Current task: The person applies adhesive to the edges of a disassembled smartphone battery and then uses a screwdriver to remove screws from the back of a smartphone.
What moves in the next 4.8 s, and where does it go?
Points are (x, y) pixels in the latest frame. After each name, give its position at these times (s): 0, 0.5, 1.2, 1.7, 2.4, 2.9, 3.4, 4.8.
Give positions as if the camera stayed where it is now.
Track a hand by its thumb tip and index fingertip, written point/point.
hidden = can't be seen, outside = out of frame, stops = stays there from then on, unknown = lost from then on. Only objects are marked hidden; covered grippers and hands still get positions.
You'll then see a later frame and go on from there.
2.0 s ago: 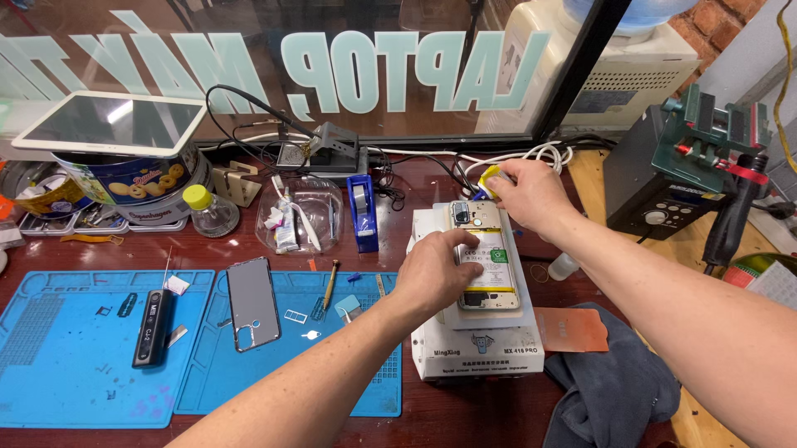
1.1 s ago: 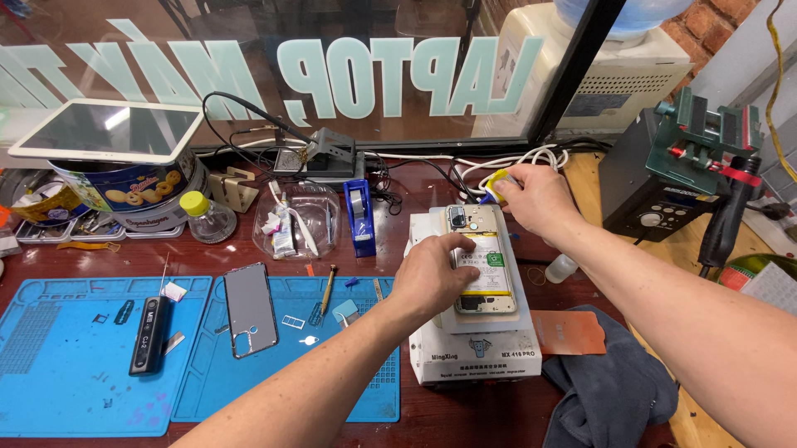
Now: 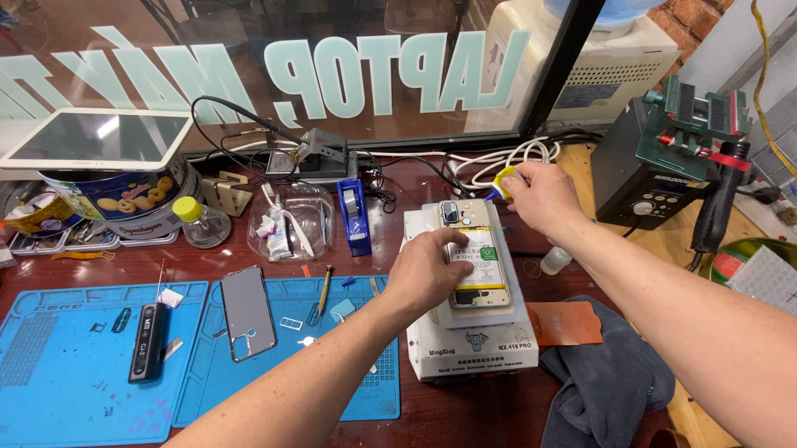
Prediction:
yellow glue tube with blue nozzle: (504, 182) (507, 188) (510, 195) (511, 200) (514, 210) (516, 214) (516, 220) (523, 238)
right hand: (504, 181)/(503, 181) (508, 185)/(507, 186) (512, 194)/(511, 194) (514, 198)/(510, 199) (515, 207)/(512, 209) (516, 212)/(513, 216) (517, 217)/(511, 222) (525, 235)/(521, 239)

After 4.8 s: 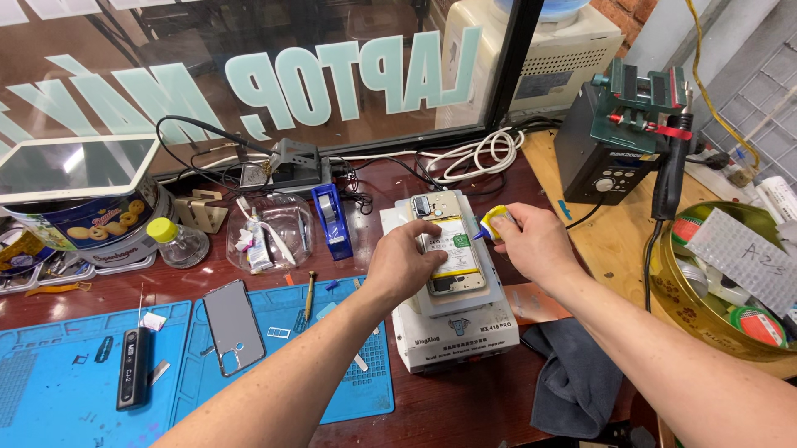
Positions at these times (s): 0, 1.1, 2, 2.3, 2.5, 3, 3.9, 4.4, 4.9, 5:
yellow glue tube with blue nozzle: (493, 221) (496, 234) (501, 245) (500, 249) (502, 251) (504, 258) (453, 183) (424, 174) stops
left hand: (443, 258)/(436, 234) (444, 258)/(435, 234) (444, 258)/(435, 234) (444, 259)/(435, 234) (444, 258)/(435, 235) (444, 257)/(435, 234) (420, 266)/(394, 243) (447, 308)/(416, 243) (452, 305)/(419, 236) (452, 304)/(419, 235)
right hand: (494, 219)/(491, 223) (498, 230)/(493, 232) (503, 243)/(498, 241) (503, 248)/(497, 245) (507, 251)/(502, 248) (508, 258)/(504, 252) (452, 193)/(448, 184) (425, 174)/(430, 169) stops

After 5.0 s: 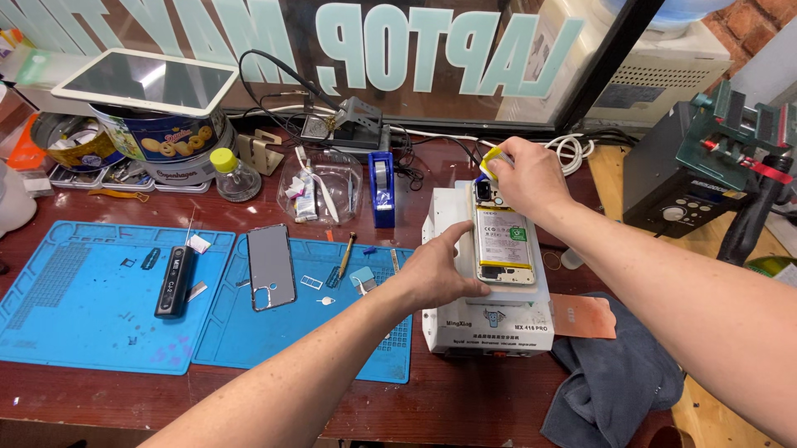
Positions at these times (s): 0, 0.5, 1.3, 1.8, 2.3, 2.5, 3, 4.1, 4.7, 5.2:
yellow glue tube with blue nozzle: (491, 162) (489, 167) (490, 174) (491, 181) (491, 186) (491, 188) (492, 192) (491, 205) (492, 215) (494, 222)
right hand: (491, 162)/(496, 157) (491, 167)/(496, 160) (492, 174)/(494, 170) (492, 179)/(494, 172) (493, 185)/(495, 179) (495, 187)/(496, 183) (495, 192)/(497, 183) (496, 205)/(498, 191) (498, 214)/(498, 204) (498, 222)/(498, 213)

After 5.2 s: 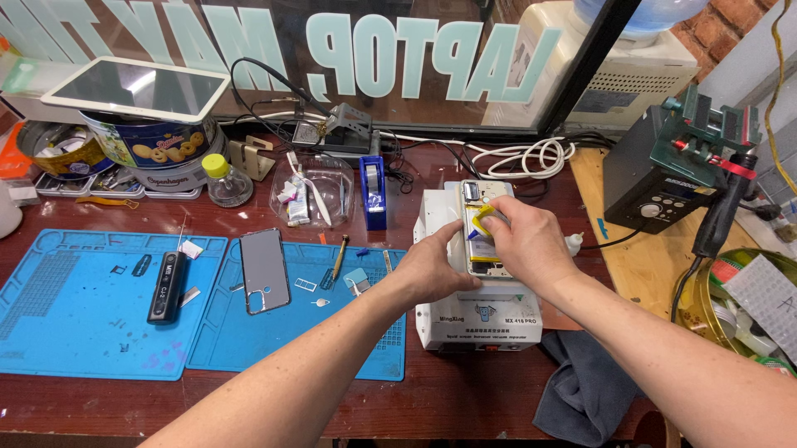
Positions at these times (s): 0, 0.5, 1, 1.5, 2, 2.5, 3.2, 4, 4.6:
yellow glue tube with blue nozzle: (483, 220) (483, 225) (483, 232) (485, 241) (485, 245) (489, 250) (492, 250) (500, 252) (510, 252)
left hand: (478, 289)/(456, 220) (478, 289)/(458, 220) (478, 290)/(458, 220) (478, 290)/(458, 221) (477, 290)/(456, 222) (476, 290)/(456, 221) (475, 289)/(454, 222) (476, 291)/(473, 245) (474, 291)/(473, 246)
right hand: (487, 221)/(487, 212) (488, 225)/(488, 214) (489, 233)/(487, 220) (492, 242)/(490, 232) (493, 246)/(491, 238) (496, 252)/(492, 243) (498, 253)/(496, 244) (503, 253)/(501, 245) (512, 253)/(511, 246)

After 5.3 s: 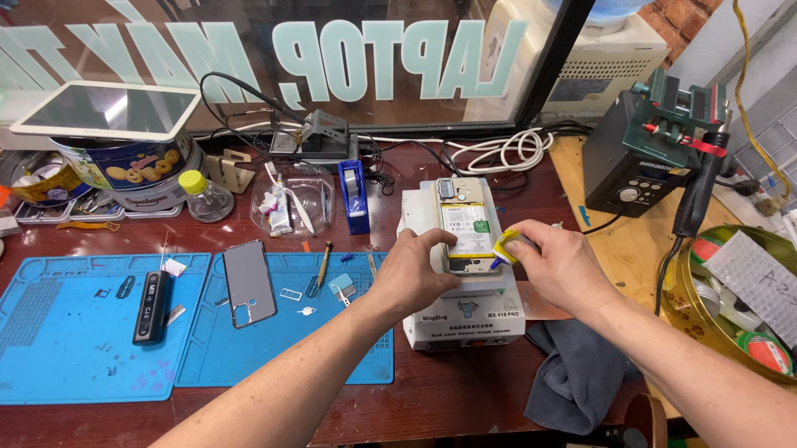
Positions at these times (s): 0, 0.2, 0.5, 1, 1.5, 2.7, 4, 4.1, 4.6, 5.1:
yellow glue tube with blue nozzle: (506, 245) (510, 245) (512, 241) (485, 243) (504, 244) (553, 203) (497, 163) (497, 164) (500, 169) (502, 176)
right hand: (509, 244)/(508, 239) (513, 243)/(513, 238) (514, 240)/(515, 235) (487, 241)/(485, 235) (506, 243)/(505, 237) (563, 191)/(551, 199) (498, 159)/(504, 158) (499, 160)/(505, 157) (501, 165)/(509, 168) (505, 171)/(509, 170)

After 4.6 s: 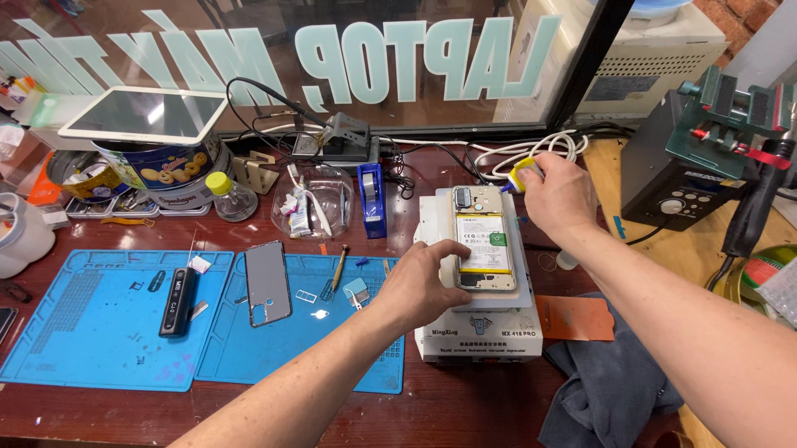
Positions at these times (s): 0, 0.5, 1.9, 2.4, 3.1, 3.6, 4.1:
yellow glue tube with blue nozzle: (521, 174) (522, 182) (482, 208) (503, 201) (487, 165) (477, 171) (478, 175)
left hand: (467, 303)/(464, 256) (467, 302)/(464, 255) (469, 290)/(431, 250) (447, 260)/(457, 270) (437, 239)/(438, 239) (455, 236)/(454, 232) (461, 236)/(457, 232)
right hand: (521, 171)/(530, 174) (525, 177)/(530, 176) (483, 205)/(480, 202) (507, 190)/(495, 199) (483, 168)/(480, 165) (476, 171)/(486, 172) (477, 174)/(488, 175)

